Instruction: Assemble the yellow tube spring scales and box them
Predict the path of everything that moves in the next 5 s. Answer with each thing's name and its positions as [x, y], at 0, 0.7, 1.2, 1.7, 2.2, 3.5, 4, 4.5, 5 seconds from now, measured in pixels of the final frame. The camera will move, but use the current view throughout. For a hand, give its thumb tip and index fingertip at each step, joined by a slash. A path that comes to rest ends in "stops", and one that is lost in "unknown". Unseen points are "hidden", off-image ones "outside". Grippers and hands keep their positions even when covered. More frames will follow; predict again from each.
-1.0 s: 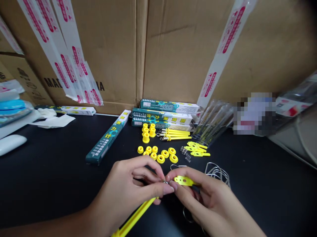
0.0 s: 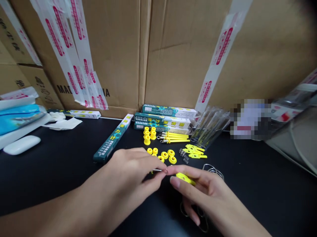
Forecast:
yellow rod with metal ring and hook: [156, 171] hidden hidden hidden hidden [147, 197] [150, 199] [145, 195] [145, 185]
flat yellow plastic tab: [185, 178] [183, 185] [180, 182] [179, 181] [180, 182] [170, 183] [169, 185] [175, 175] [166, 200]
left hand: [160, 171]/[170, 174] [156, 183]/[164, 185] [156, 177]/[163, 176] [153, 175]/[159, 175] [150, 175]/[159, 181] [151, 190]/[159, 198] [149, 192]/[161, 201] [144, 191]/[157, 198] [147, 179]/[158, 190]
right hand: [166, 174]/[159, 175] [164, 183]/[155, 178] [168, 181]/[155, 175] [169, 181]/[158, 175] [168, 182]/[155, 175] [168, 172]/[165, 175] [164, 173]/[165, 182] [172, 165]/[173, 174] [156, 191]/[159, 203]

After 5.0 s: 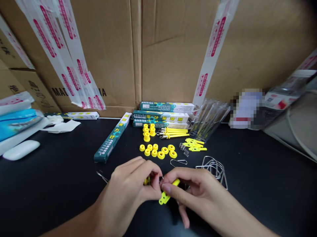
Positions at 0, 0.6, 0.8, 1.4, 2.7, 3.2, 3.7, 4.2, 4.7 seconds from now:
yellow rod with metal ring and hook: [147, 180] [155, 179] hidden hidden [117, 170] [116, 174] [118, 177] [118, 177] [115, 184]
flat yellow plastic tab: [168, 193] [171, 180] [171, 181] [170, 184] [172, 184] [175, 171] [172, 172] [171, 171] [167, 175]
left hand: [148, 174]/[159, 185] [159, 176]/[172, 175] [160, 176]/[171, 177] [159, 178]/[171, 182] [157, 171]/[161, 176] [151, 176]/[163, 180] [154, 178]/[165, 184] [157, 179]/[166, 186] [155, 182]/[165, 189]
right hand: [158, 185]/[161, 197] [168, 174]/[164, 182] [168, 175]/[162, 181] [168, 178]/[162, 185] [168, 173]/[159, 170] [171, 166]/[167, 161] [168, 164]/[168, 159] [166, 166]/[166, 153] [165, 169]/[167, 174]

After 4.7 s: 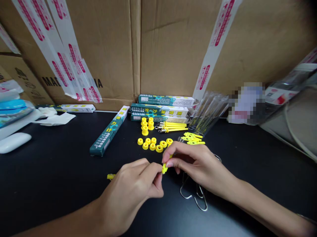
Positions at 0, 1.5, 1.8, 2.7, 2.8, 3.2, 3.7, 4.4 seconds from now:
yellow rod with metal ring and hook: [111, 176] [145, 174] [147, 175] [117, 165] [117, 165] [116, 164] [120, 162] [125, 158]
flat yellow plastic tab: [165, 167] [175, 168] [176, 179] [184, 169] [183, 168] [183, 172] [185, 166] [186, 170]
left hand: [153, 174]/[163, 181] [146, 168]/[161, 166] [148, 168]/[162, 170] [162, 170]/[173, 166] [160, 169]/[173, 166] [160, 170]/[169, 164] [161, 166]/[172, 163] [162, 164]/[171, 163]
right hand: [163, 161]/[165, 166] [168, 179]/[163, 172] [166, 177]/[164, 183] [169, 169]/[166, 174] [168, 168]/[166, 174] [169, 172]/[165, 174] [168, 163]/[166, 171] [176, 169]/[167, 170]

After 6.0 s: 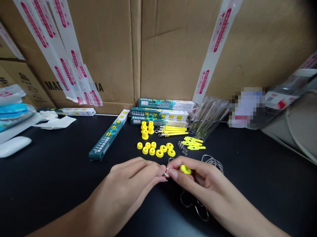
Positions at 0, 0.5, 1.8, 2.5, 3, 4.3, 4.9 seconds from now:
yellow rod with metal ring and hook: [165, 174] [162, 173] [164, 175] [148, 179] [152, 181] [144, 186] [144, 185]
flat yellow plastic tab: [186, 170] [187, 171] [190, 178] [191, 174] [191, 176] [189, 177] [180, 167]
left hand: [166, 175]/[167, 177] [164, 178]/[165, 179] [164, 177]/[165, 178] [164, 174]/[166, 172] [159, 175]/[169, 175] [153, 175]/[162, 176] [150, 176]/[161, 179]
right hand: [167, 168]/[167, 181] [170, 170]/[166, 178] [170, 176]/[164, 174] [169, 170]/[165, 176] [178, 167]/[171, 177] [174, 171]/[170, 181] [165, 178]/[164, 169]

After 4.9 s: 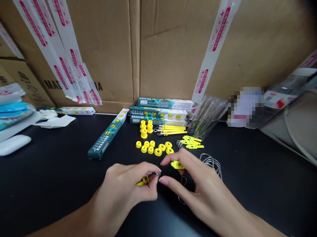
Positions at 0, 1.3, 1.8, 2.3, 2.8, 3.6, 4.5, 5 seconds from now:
yellow rod with metal ring and hook: [142, 182] [144, 183] [144, 183] [145, 182] [145, 183] [150, 182] [147, 184] [146, 183]
flat yellow plastic tab: [178, 165] [172, 169] [169, 170] [170, 170] [166, 169] [165, 171] [164, 170] [163, 168]
left hand: [148, 174]/[159, 177] [149, 172]/[160, 180] [150, 173]/[161, 178] [149, 173]/[161, 178] [148, 173]/[158, 178] [148, 173]/[156, 182] stops
right hand: [162, 176]/[161, 167] [172, 159]/[166, 165] [170, 160]/[165, 163] [169, 160]/[166, 162] [167, 163]/[165, 162] [169, 166]/[168, 169] [164, 163]/[166, 163] [163, 161]/[164, 160]

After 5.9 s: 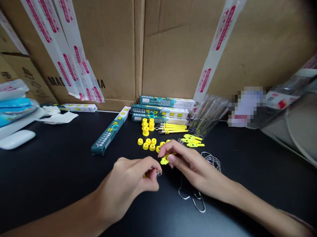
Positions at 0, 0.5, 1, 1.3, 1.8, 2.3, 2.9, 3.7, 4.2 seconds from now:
yellow rod with metal ring and hook: [146, 175] [155, 176] [143, 169] [142, 171] [140, 172] [154, 161] [147, 168] [152, 167] [144, 173]
flat yellow plastic tab: [165, 159] [183, 182] [184, 165] [185, 162] [183, 161] [188, 161] [189, 165] [181, 163] [182, 163]
left hand: [146, 168]/[158, 175] [150, 177]/[157, 180] [161, 166]/[163, 164] [163, 163]/[165, 157] [161, 165]/[164, 169] [160, 162]/[166, 164] [162, 163]/[160, 156] [167, 169]/[163, 160] [165, 170]/[170, 172]
right hand: [167, 154]/[160, 158] [167, 179]/[162, 178] [167, 162]/[164, 166] [166, 161]/[164, 167] [164, 158]/[160, 173] [164, 159]/[160, 166] [163, 162]/[162, 167] [164, 159]/[172, 183] [167, 161]/[172, 181]

